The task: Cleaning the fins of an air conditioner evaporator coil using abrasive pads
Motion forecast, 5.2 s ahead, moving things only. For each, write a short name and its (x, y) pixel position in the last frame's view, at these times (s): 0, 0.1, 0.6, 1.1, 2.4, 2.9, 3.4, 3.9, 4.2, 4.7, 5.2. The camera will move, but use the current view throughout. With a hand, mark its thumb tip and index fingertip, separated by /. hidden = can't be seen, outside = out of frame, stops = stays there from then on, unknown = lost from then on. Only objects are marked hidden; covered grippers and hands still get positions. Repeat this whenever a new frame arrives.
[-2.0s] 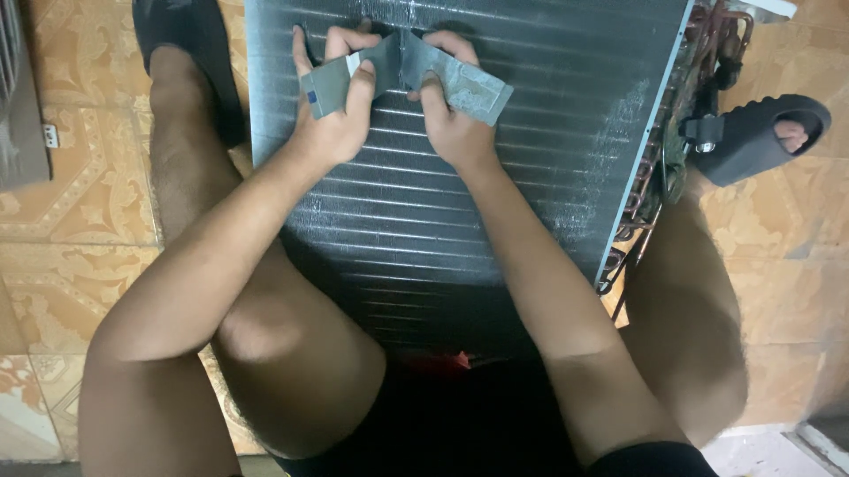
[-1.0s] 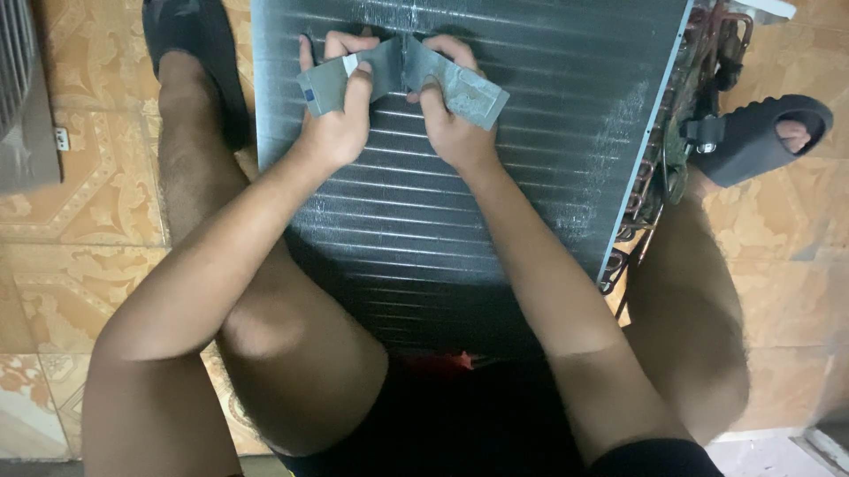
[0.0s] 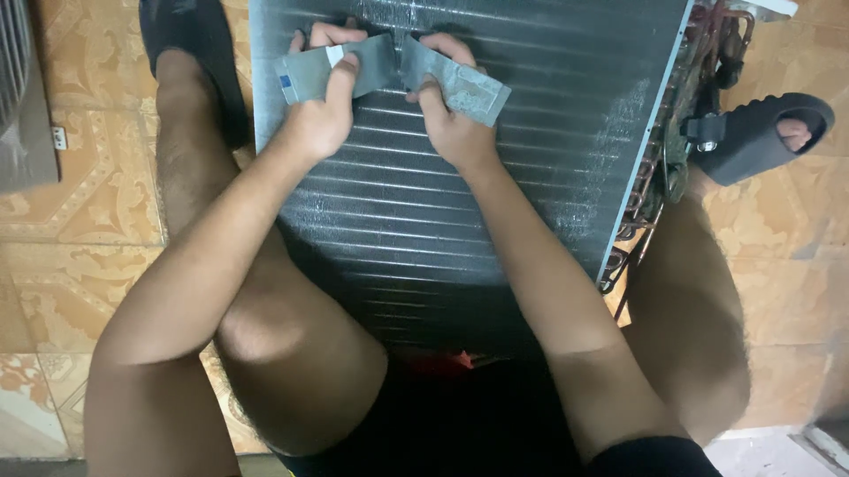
gray abrasive pad with white and blue marks: (334, 70) (334, 70) (334, 72) (339, 70) (341, 75) (342, 78) (350, 93) (355, 95) stops
left hand: (348, 59)/(364, 40) (349, 62)/(366, 43) (352, 60)/(365, 37) (356, 64)/(370, 38) (365, 60)/(374, 27) (365, 64)/(361, 35) (372, 70)/(384, 35) (374, 70)/(385, 34) (372, 70)/(385, 32) (380, 69)/(389, 46) (380, 73)/(391, 42)
right hand: (427, 82)/(425, 41) (426, 83)/(424, 42) (424, 74)/(436, 35) (423, 81)/(430, 35) (422, 70)/(444, 32) (440, 76)/(455, 41) (430, 66)/(456, 28) (427, 68)/(447, 32) (422, 68)/(446, 31) (423, 74)/(440, 19) (413, 72)/(426, 19)

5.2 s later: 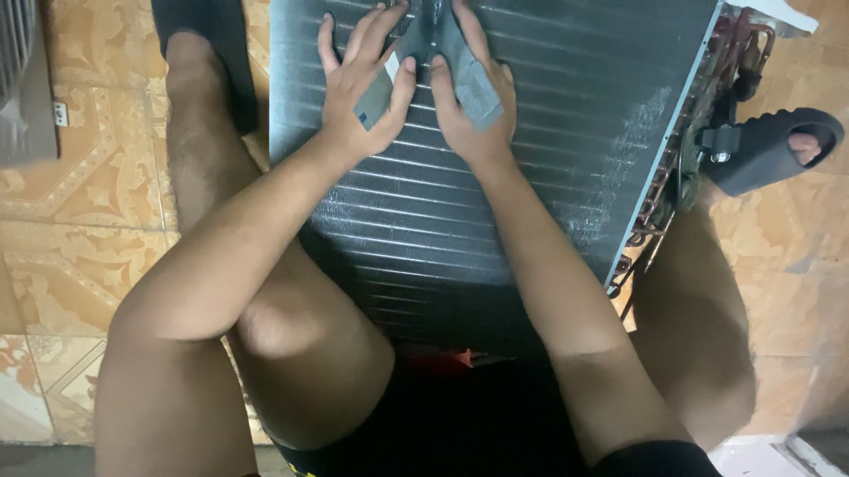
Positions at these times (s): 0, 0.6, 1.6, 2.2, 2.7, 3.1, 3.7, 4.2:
gray abrasive pad with white and blue marks: (382, 82) (381, 83) (364, 83) (362, 81) (365, 83) (358, 78) (363, 82) (367, 89)
gray abrasive pad with printed backing: (467, 70) (472, 67) (478, 77) (474, 79) (473, 80) (486, 80) (475, 81) (475, 78)
left hand: (408, 62)/(419, 32) (402, 65)/(415, 41) (388, 73)/(397, 50) (388, 71)/(401, 62) (390, 74)/(400, 56) (385, 70)/(398, 41) (388, 71)/(396, 43) (392, 79)/(402, 51)
right hand: (440, 63)/(460, 10) (442, 59)/(446, 59) (451, 77)/(447, 80) (448, 76)/(450, 84) (449, 79)/(451, 91) (459, 78)/(452, 96) (450, 81)/(449, 90) (450, 79)/(451, 88)

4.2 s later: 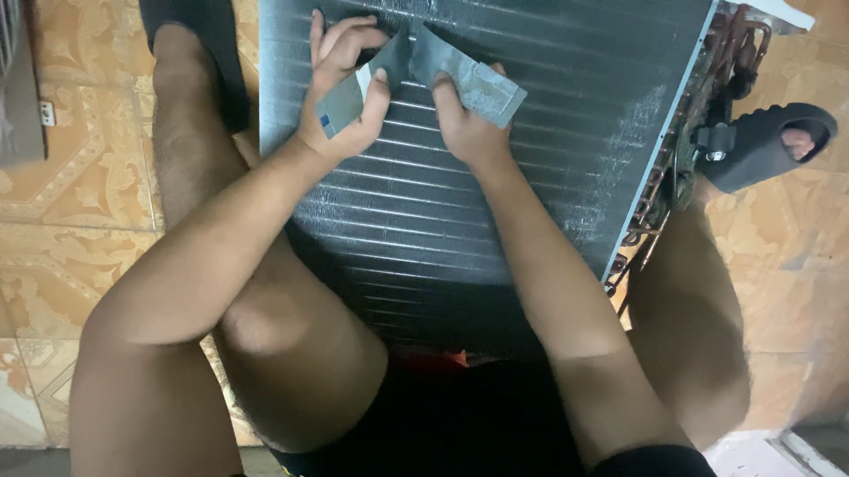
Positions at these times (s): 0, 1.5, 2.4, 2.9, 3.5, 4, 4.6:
gray abrasive pad with white and blue marks: (357, 87) (350, 82) (361, 95) (360, 88) (363, 82) (363, 81) (360, 69)
left hand: (382, 77)/(391, 48) (377, 71)/(385, 39) (380, 78)/(394, 85) (378, 79)/(397, 47) (382, 66)/(395, 72) (385, 75)/(394, 71) (380, 56)/(392, 52)
right hand: (441, 77)/(443, 85) (451, 73)/(436, 100) (442, 73)/(440, 85) (443, 76)/(438, 118) (444, 66)/(437, 88) (440, 70)/(439, 86) (454, 61)/(441, 92)

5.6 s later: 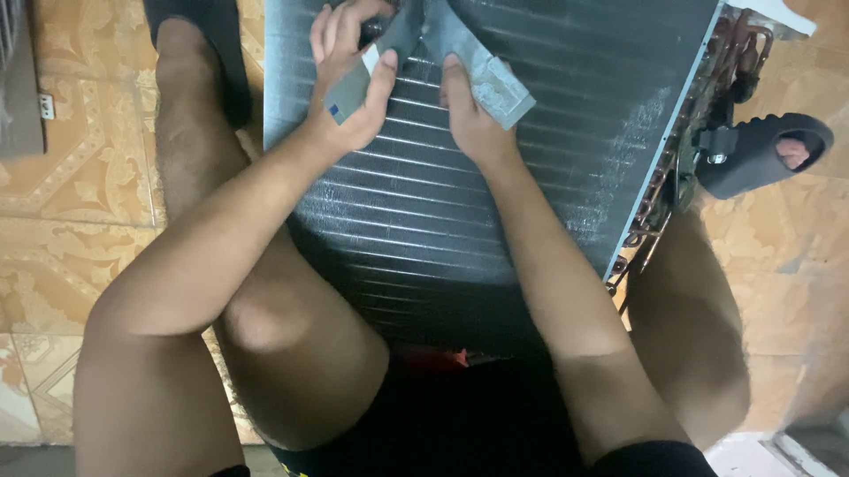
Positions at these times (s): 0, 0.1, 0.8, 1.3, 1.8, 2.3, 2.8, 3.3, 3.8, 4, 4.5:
left hand: (392, 55)/(392, 13) (391, 51)/(388, 11) (396, 50)/(399, 60) (393, 52)/(402, 45) (397, 49)/(400, 47) (397, 50)/(402, 51) (400, 49)/(402, 47) (401, 50)/(405, 40) (404, 49)/(403, 41) (402, 49)/(406, 39) (408, 52)/(404, 47)
right hand: (450, 62)/(442, 82) (462, 55)/(449, 79) (450, 61)/(453, 75) (449, 61)/(446, 78) (450, 55)/(453, 62) (449, 55)/(449, 72) (448, 56)/(448, 72) (448, 53)/(453, 61) (447, 51)/(448, 60) (445, 53)/(447, 71) (439, 52)/(441, 65)

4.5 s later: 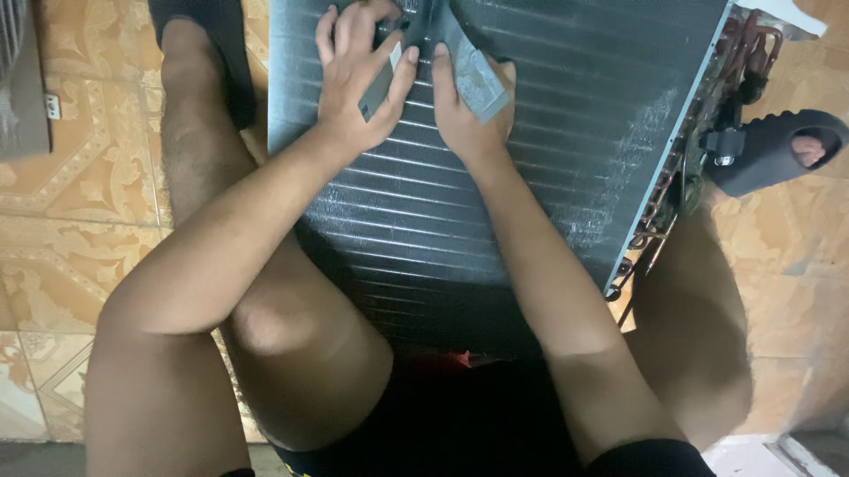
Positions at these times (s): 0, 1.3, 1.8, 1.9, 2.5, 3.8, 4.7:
gray abrasive pad with white and blue marks: (386, 72) (384, 66) (386, 67) (386, 67) (360, 51) (377, 69) (380, 71)
gray abrasive pad with printed backing: (472, 64) (478, 57) (479, 57) (480, 57) (493, 66) (476, 66) (478, 64)
left hand: (412, 52)/(407, 47) (413, 51)/(406, 42) (415, 54)/(407, 42) (413, 57)/(408, 42) (389, 35)/(384, 6) (400, 50)/(406, 30) (401, 54)/(408, 55)
right hand: (442, 52)/(443, 65) (450, 47)/(448, 64) (451, 49)/(451, 64) (452, 51)/(449, 68) (470, 52)/(454, 74) (451, 58)/(450, 65) (445, 58)/(442, 76)

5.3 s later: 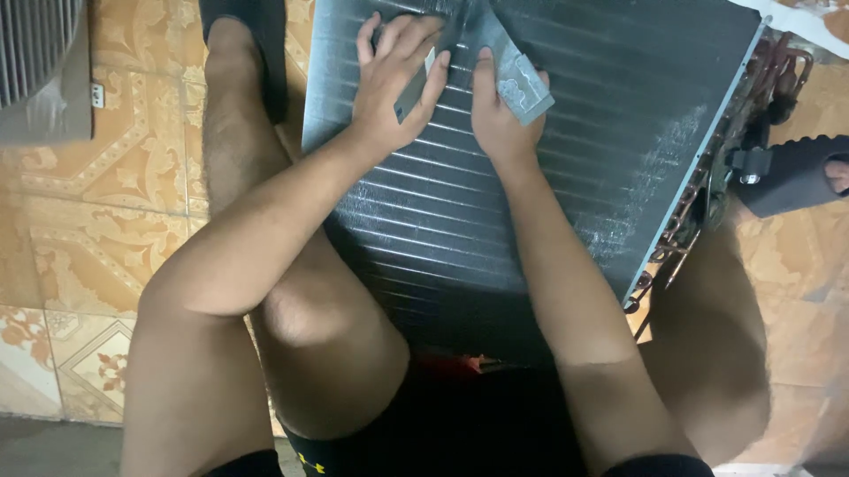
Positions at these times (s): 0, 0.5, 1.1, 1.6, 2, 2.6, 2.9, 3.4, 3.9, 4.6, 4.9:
left hand: (446, 60)/(448, 44) (446, 60)/(448, 44) (447, 56)/(449, 47) (446, 56)/(448, 49) (446, 57)/(446, 55) (447, 61)/(450, 53) (450, 58)/(447, 55) (445, 55)/(440, 66) (447, 57)/(440, 65) (446, 60)/(446, 62) (448, 60)/(449, 44)

